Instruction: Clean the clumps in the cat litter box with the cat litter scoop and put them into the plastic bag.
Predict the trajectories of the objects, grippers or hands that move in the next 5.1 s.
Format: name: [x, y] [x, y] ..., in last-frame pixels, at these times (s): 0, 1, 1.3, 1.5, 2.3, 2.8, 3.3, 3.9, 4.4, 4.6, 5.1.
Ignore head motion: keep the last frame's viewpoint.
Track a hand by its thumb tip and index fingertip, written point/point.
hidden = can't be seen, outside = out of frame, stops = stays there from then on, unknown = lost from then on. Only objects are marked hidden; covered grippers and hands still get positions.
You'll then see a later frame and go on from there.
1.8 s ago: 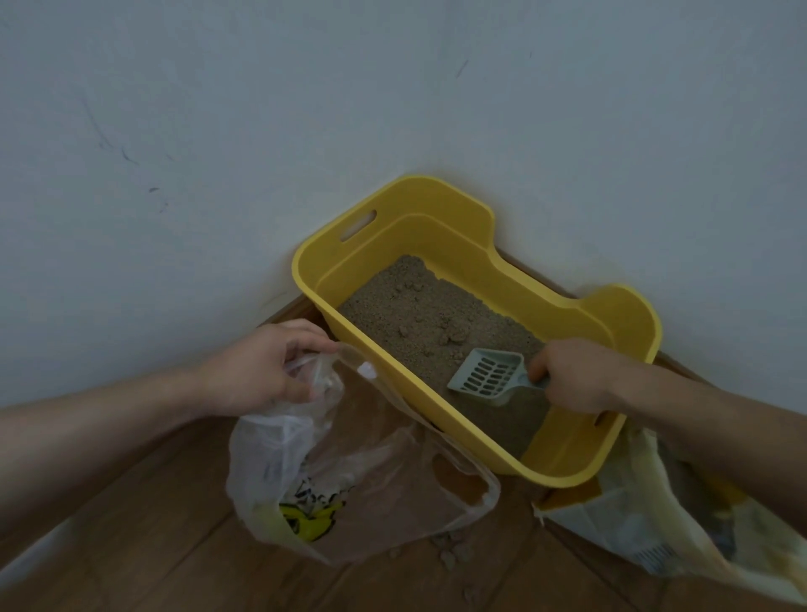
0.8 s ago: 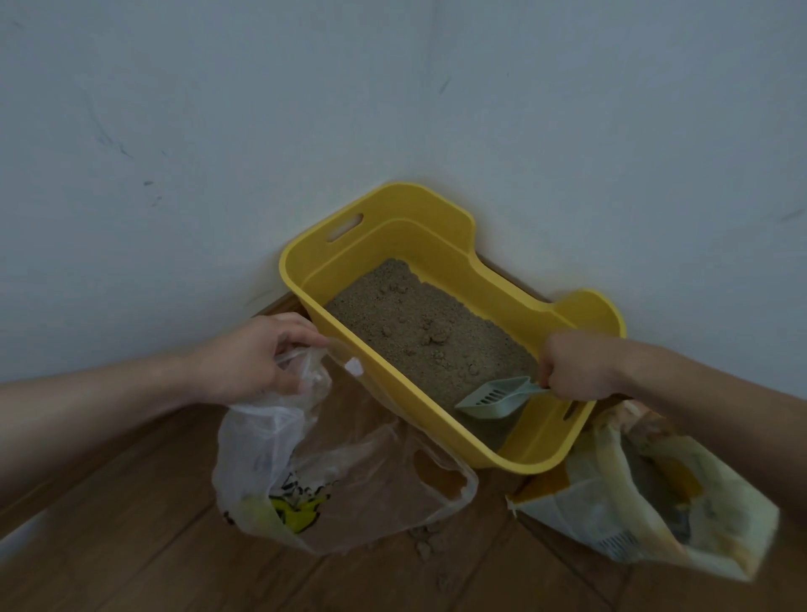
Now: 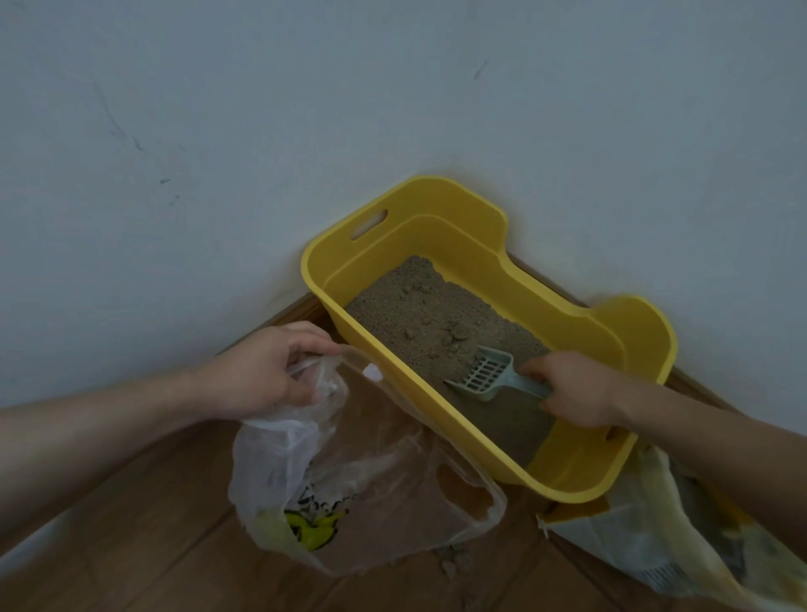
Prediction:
light blue slotted litter scoop: [492, 375] [400, 318] [400, 319] [407, 317] [446, 313] [425, 323] [366, 407] [357, 427] [349, 411] [351, 408] [355, 414]
translucent plastic bag with yellow smiley: [352, 471] [343, 444] [340, 441] [341, 442] [335, 460] [330, 459] [321, 468] stops
left hand: [324, 394]/[351, 351] [317, 381]/[340, 337] [316, 379]/[338, 335] [316, 379]/[341, 334] [314, 381]/[342, 335] [293, 385]/[333, 335] [270, 378]/[312, 335] [277, 381]/[313, 337] [273, 383]/[307, 340] [273, 384]/[309, 340] [279, 383]/[315, 339]
right hand: [547, 396]/[522, 382] [438, 346]/[432, 344] [442, 344]/[434, 341] [459, 349]/[448, 344] [511, 357]/[492, 345] [500, 363]/[478, 342] [455, 409]/[422, 397] [426, 377]/[408, 384] [419, 366]/[407, 378] [424, 366]/[412, 380] [443, 379]/[430, 389]

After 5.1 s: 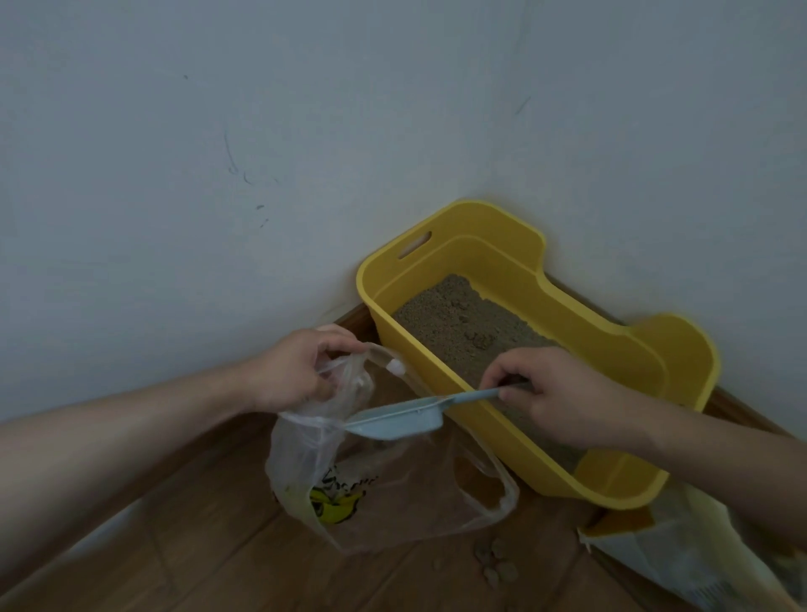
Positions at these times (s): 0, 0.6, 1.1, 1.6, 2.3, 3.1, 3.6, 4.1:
light blue slotted litter scoop: [412, 415] [461, 384] [542, 349] [575, 353] [571, 387] [489, 335] [458, 315] [462, 312]
translucent plastic bag with yellow smiley: [377, 462] [382, 462] [385, 457] [386, 455] [387, 453] [389, 438] [391, 421] [390, 437]
left hand: [338, 387]/[370, 348] [345, 386]/[380, 348] [354, 383]/[389, 347] [361, 380]/[401, 341] [362, 382]/[397, 340] [358, 385]/[394, 342] [360, 379]/[387, 340] [352, 382]/[385, 342]
right hand: [494, 386]/[481, 394] [549, 389]/[521, 373] [627, 381]/[602, 368] [661, 375]/[633, 372] [625, 390]/[627, 407] [531, 351]/[516, 343] [495, 338]/[485, 331] [510, 340]/[497, 328]

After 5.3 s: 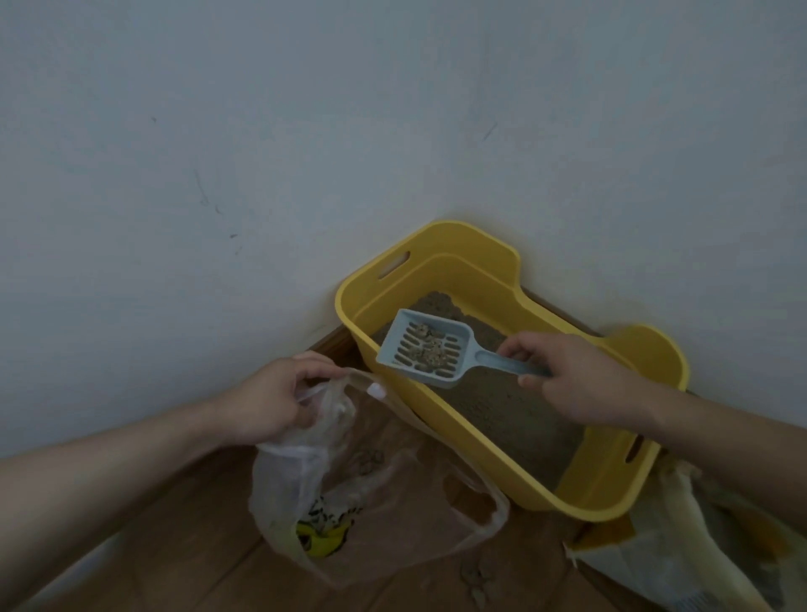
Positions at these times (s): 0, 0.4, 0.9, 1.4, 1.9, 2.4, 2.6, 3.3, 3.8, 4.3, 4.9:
light blue slotted litter scoop: [443, 351] [412, 409] [391, 445] [384, 434] [382, 420] [444, 366] [489, 350] [530, 365] [479, 336] [453, 315] [444, 310]
translucent plastic bag with yellow smiley: [363, 486] [360, 491] [356, 487] [353, 491] [353, 486] [356, 482] [360, 480] [364, 477] [365, 454] [355, 427] [359, 434]
left hand: [322, 411]/[351, 374] [314, 418]/[344, 376] [312, 414]/[339, 374] [309, 414]/[335, 372] [307, 415]/[335, 373] [316, 411]/[341, 373] [320, 409]/[348, 372] [332, 407]/[361, 368] [339, 394]/[367, 356] [334, 395]/[359, 354] [332, 399]/[358, 357]
right hand: [515, 375]/[493, 357] [495, 412]/[469, 397] [468, 406]/[448, 411] [463, 395]/[444, 407] [465, 390]/[449, 404] [526, 371]/[500, 354] [564, 366]/[541, 356] [574, 368]/[579, 381] [520, 347]/[515, 355] [489, 332]/[478, 329] [483, 336]/[475, 322]

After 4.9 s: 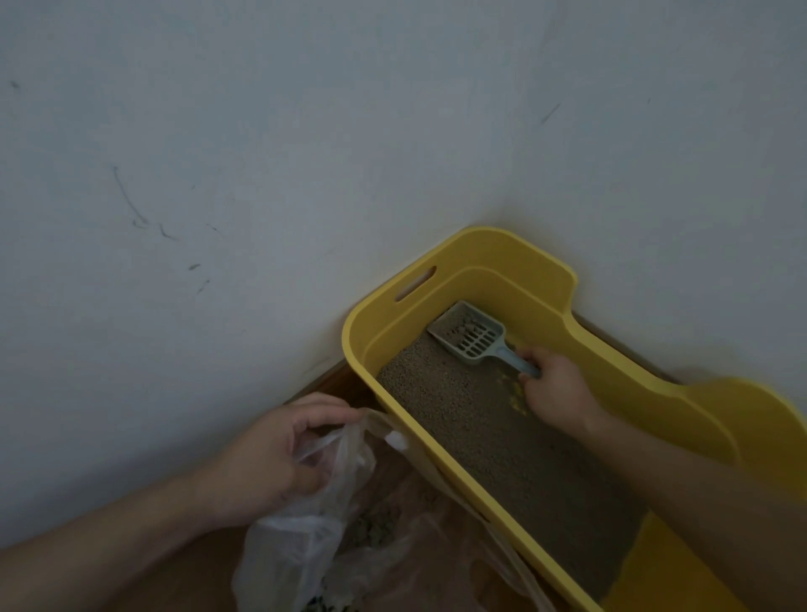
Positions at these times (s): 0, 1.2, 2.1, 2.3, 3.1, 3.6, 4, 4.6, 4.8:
light blue slotted litter scoop: [477, 337] [501, 448] outside outside outside [393, 518] [502, 409] [477, 363] [470, 364]
translucent plastic bag with yellow smiley: [372, 533] [365, 611] outside outside outside outside [358, 595] [364, 566] [365, 563]
left hand: [337, 474]/[372, 420] [307, 508]/[347, 454] [292, 521]/[334, 459] [280, 522]/[325, 457] [269, 522]/[315, 455] [266, 530]/[314, 456] [288, 511]/[332, 446] [305, 487]/[348, 434] [311, 483]/[349, 430]
right hand: [526, 373]/[514, 353] [590, 448]/[563, 429] [526, 535]/[487, 522] [502, 526]/[468, 519] [470, 494]/[443, 520] [520, 463]/[509, 477] [554, 461]/[548, 441] [481, 408]/[494, 389] [465, 403]/[484, 384]

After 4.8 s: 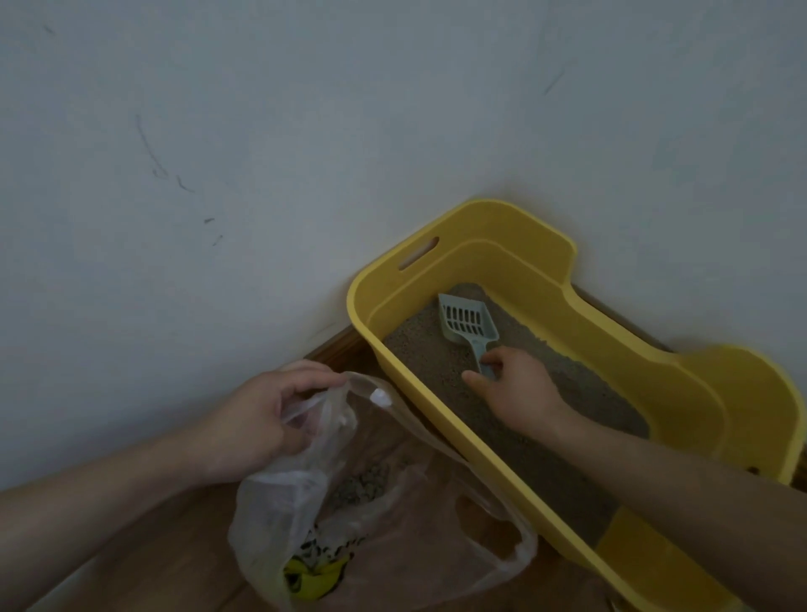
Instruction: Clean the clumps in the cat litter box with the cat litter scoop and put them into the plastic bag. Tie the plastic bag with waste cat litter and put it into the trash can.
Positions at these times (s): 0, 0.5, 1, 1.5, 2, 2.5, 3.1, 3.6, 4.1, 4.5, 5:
light blue slotted litter scoop: [469, 326] [459, 348] stops
translucent plastic bag with yellow smiley: [368, 503] [367, 517] [342, 553] [322, 556] [306, 535] [293, 554] outside outside outside outside outside
left hand: [318, 433]/[354, 385] [312, 443]/[351, 392] [261, 496]/[306, 437] [218, 497]/[267, 454] [175, 501]/[221, 453] [168, 533]/[208, 448] [232, 438]/[251, 378] [232, 431]/[286, 395] [215, 410]/[227, 364] [297, 398]/[271, 369] [356, 571]/[386, 372]
right hand: [464, 366]/[484, 350] [466, 368]/[485, 339] [448, 398]/[459, 350] [371, 485]/[375, 434] [396, 509]/[407, 486] [381, 515]/[378, 449] [340, 454]/[355, 434] [320, 472]/[311, 358] [334, 377]/[328, 364] [338, 400]/[343, 387] [363, 330]/[368, 324]

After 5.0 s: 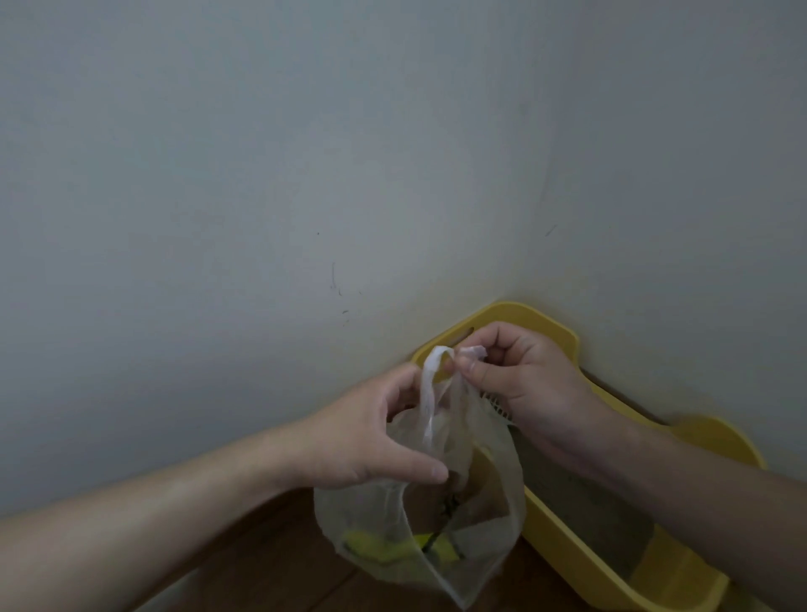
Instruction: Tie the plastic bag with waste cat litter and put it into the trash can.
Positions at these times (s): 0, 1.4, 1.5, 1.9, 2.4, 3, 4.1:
translucent plastic bag with yellow smiley: [422, 498] [421, 513] [418, 511] [421, 507] [414, 524] [422, 514] [413, 512]
left hand: [453, 466]/[459, 389] [454, 391]/[426, 384] [453, 394]/[427, 390] [457, 388]/[424, 379] [455, 414]/[428, 399] [454, 422]/[434, 398] [443, 411]/[430, 392]
right hand: [452, 364]/[455, 360] [442, 393]/[446, 384] [442, 400]/[445, 390] [442, 373]/[433, 390] [445, 388]/[420, 393] [436, 385]/[453, 380] [445, 410]/[451, 409]

